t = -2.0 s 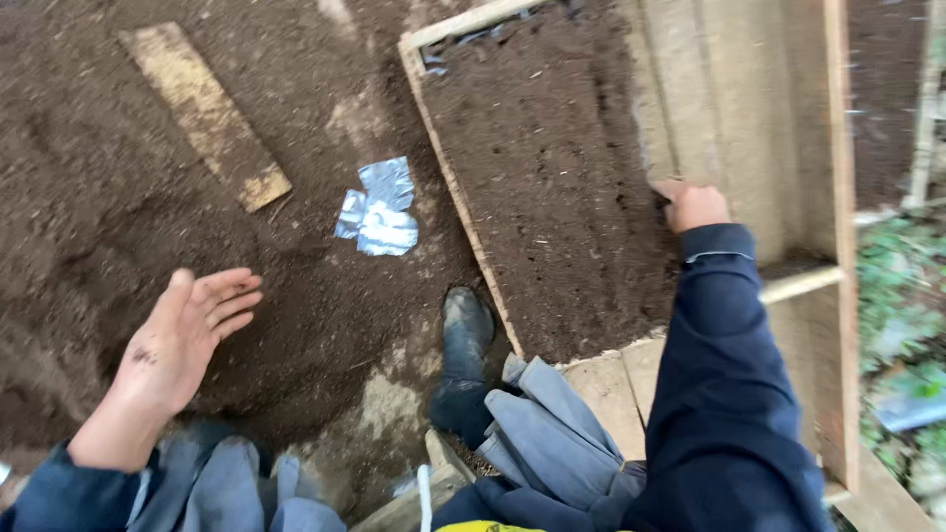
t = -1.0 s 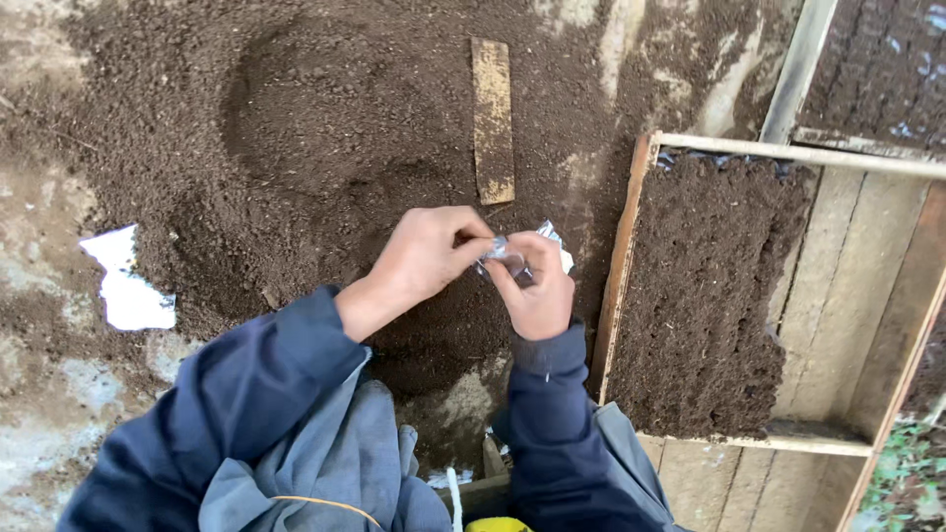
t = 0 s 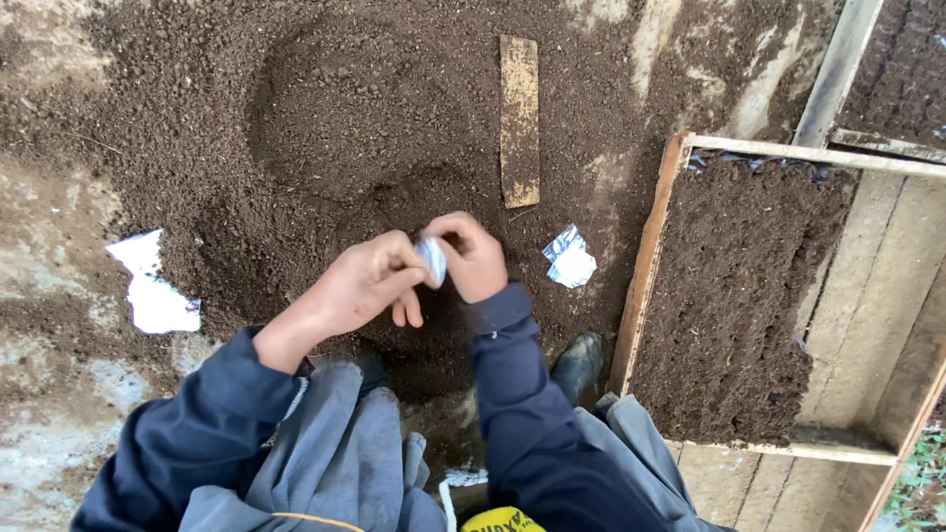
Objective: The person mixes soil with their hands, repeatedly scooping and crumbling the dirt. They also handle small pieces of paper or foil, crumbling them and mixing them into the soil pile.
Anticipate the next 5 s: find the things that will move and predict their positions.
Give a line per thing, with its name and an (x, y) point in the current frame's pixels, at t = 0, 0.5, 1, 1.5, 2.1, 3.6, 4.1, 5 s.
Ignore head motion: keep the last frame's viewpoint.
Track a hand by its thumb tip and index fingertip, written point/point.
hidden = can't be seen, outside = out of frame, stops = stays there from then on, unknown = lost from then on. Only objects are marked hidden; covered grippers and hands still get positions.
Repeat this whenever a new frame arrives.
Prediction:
small silvery plastic bag: (430, 262) hidden hidden hidden (370, 197) (381, 211) (433, 233) hidden
left hand: (425, 277)/(430, 278) (370, 228)/(374, 196) (378, 229)/(375, 196) (348, 211)/(355, 189) (371, 251)/(377, 231) (377, 222)/(339, 175) (430, 202)/(433, 190) (503, 241)/(525, 256)
right hand: (443, 240)/(441, 233) (468, 188)/(457, 173) (432, 117)/(415, 112) (342, 114)/(329, 99) (390, 231)/(391, 203) (388, 212)/(387, 188) (461, 254)/(481, 217) (781, 339)/(806, 314)

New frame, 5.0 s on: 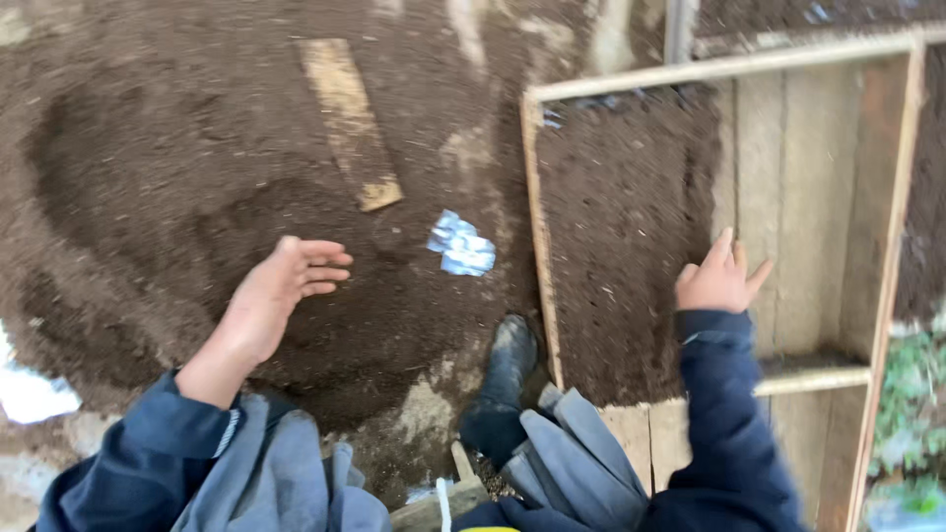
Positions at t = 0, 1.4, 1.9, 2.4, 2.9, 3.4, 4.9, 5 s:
small silvery plastic bag: (448, 231) (296, 251) (278, 254) (257, 258) (238, 261) (244, 234) (268, 241) (250, 278)
left hand: (289, 244)/(342, 252) (205, 279)/(209, 272) (209, 277)/(206, 245) (197, 279)/(197, 271) (172, 294)/(179, 268) (189, 281)/(181, 250) (192, 253)/(192, 257) (162, 236)/(198, 245)
right hand: (685, 270)/(704, 237) (376, 241)/(369, 233) (315, 206)/(294, 197) (183, 96)/(156, 122) (65, 128)/(25, 122) (253, 288)/(249, 255) (216, 253)/(210, 227) (191, 276)/(182, 252)

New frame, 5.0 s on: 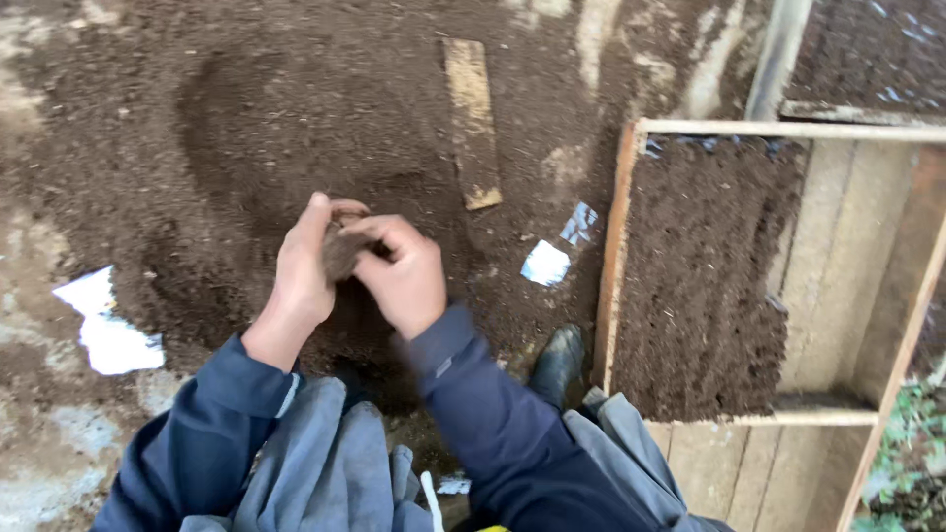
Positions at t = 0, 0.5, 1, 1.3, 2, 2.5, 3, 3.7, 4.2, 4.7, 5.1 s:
small silvery plastic bag: (343, 254) (586, 295) hidden hidden hidden hidden hidden hidden hidden hidden hidden
small silvery plastic bag: (579, 223) (579, 223) (579, 223) (579, 223) (435, 269) (363, 234) hidden hidden (329, 246) (382, 226) (381, 228)
left hand: (330, 209)/(357, 222) (468, 248)/(473, 235) (478, 252)/(493, 260) (466, 261)/(483, 267) (428, 266)/(426, 265) (337, 251)/(340, 246) (335, 248)/(336, 207) (303, 198)/(301, 156) (309, 264)/(305, 251) (314, 265)/(313, 242) (335, 253)/(337, 236)
right hand: (355, 253)/(353, 229) (597, 306)/(593, 280) (762, 307)/(756, 286) (661, 269)/(665, 238) (491, 247)/(483, 218) (455, 267)/(450, 248) (405, 183)/(380, 173) (323, 177)/(296, 168) (307, 220)/(323, 191) (377, 228)/(377, 198) (362, 233)/(357, 201)

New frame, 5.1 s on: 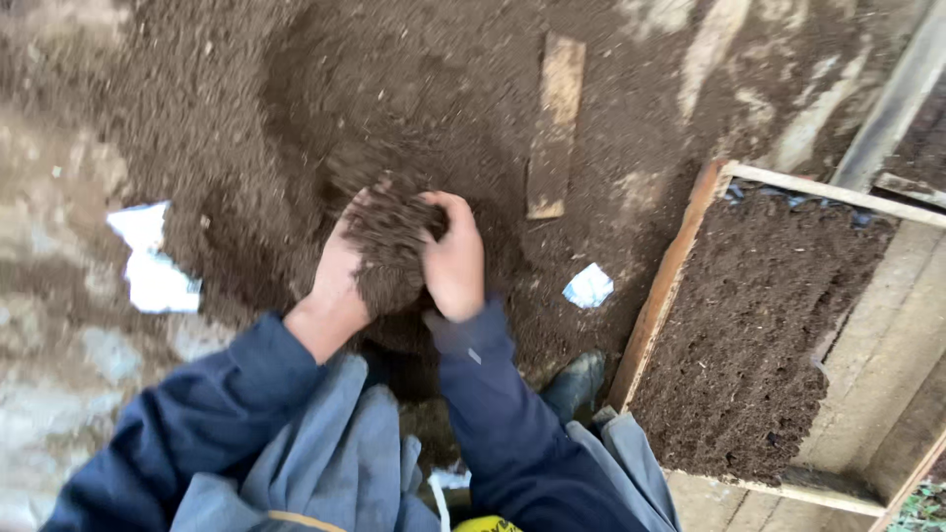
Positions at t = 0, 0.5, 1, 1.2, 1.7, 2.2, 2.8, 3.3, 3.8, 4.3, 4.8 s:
short wooden plank: (556, 126) (556, 126) (556, 126) (556, 126) (556, 126) (556, 126) (600, 71) outside (367, 92) outside (491, 95)
small silvery plastic bag: (429, 222) (403, 237) (396, 235) (444, 240) (786, 337) hidden hidden hidden hidden hidden hidden
left hand: (394, 252)/(398, 234) (382, 240)/(393, 224) (385, 193)/(425, 210) (443, 216)/(452, 203) (532, 275)/(529, 272) (459, 254)/(449, 228) (232, 95)/(194, 55) (237, 112)/(215, 76) (267, 129)/(268, 84) (150, 227)/(178, 165) (129, 214)/(175, 168)
right hand: (424, 236)/(425, 203) (433, 237)/(417, 207) (418, 274)/(406, 246) (479, 278)/(497, 235) (839, 375)/(834, 348) (706, 272)/(705, 250) (605, 141)/(607, 125) (574, 27)/outside (394, 133)/(369, 120) outside (530, 141)/(510, 117)

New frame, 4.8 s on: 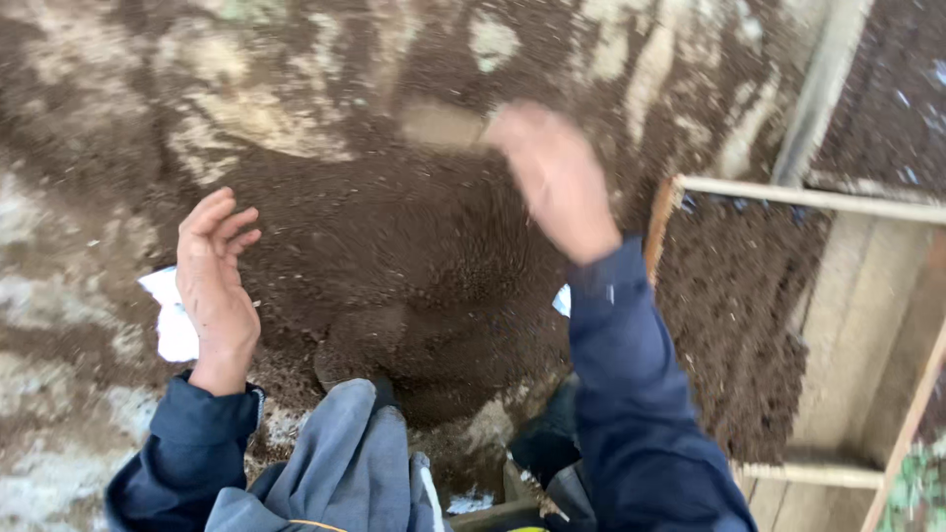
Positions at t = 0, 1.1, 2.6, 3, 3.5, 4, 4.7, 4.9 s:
short wooden plank: (473, 130) (559, 76) stops
small silvery plastic bag: (563, 300) (497, 304) hidden hidden (380, 264) (441, 258) (445, 251) (432, 249)
left hand: (199, 248)/(226, 210) (505, 304)/(506, 307) (407, 288)/(402, 281) (421, 287)/(420, 259) (396, 293)/(394, 282) (435, 284)/(435, 263) (445, 280)/(440, 267) (443, 281)/(443, 278)
right hand: (512, 162)/(494, 145) (523, 324)/(541, 288) (515, 216)/(494, 202) (469, 169)/(443, 170) (388, 184)/(372, 175) (450, 271)/(451, 243) (456, 259)/(458, 238) (498, 250)/(490, 235)

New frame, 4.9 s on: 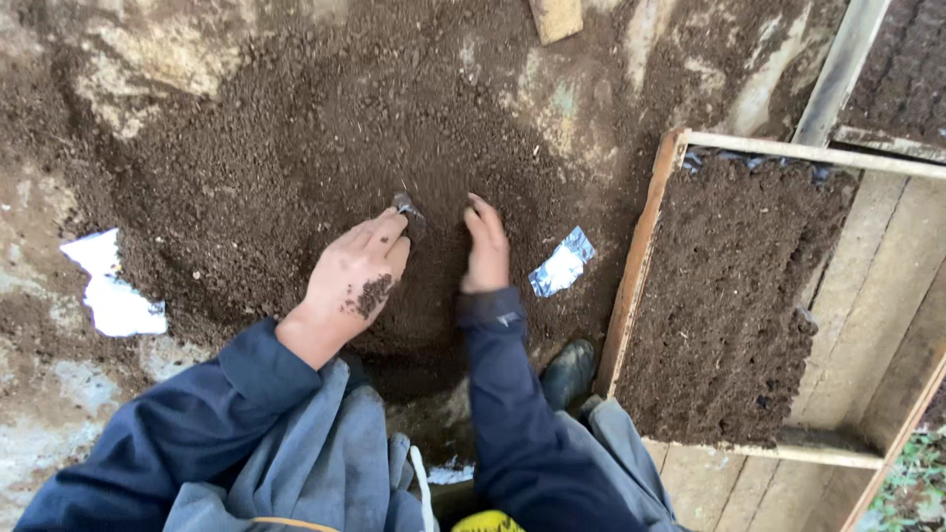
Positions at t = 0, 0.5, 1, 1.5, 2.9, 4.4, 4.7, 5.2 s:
small silvery plastic bag: (408, 216) (417, 218) (443, 243) (811, 310) hidden hidden hidden hidden
small silvery plastic bag: (563, 262) (563, 262) (563, 262) (563, 262) (452, 274) hidden hidden (360, 230)
left hand: (403, 254)/(403, 250) (380, 252)/(362, 205) (418, 218)/(431, 185) (519, 253)/(517, 249) (434, 279)/(435, 283) (382, 263)/(374, 270) (377, 264)/(371, 256) (359, 264)/(359, 252)
right hand: (471, 218)/(463, 201) (401, 225)/(408, 194) (438, 274)/(458, 227) (816, 310)/(805, 291) (474, 293)/(482, 251) (479, 91)/(445, 88) (378, 217)/(371, 178) (403, 186)/(389, 180)

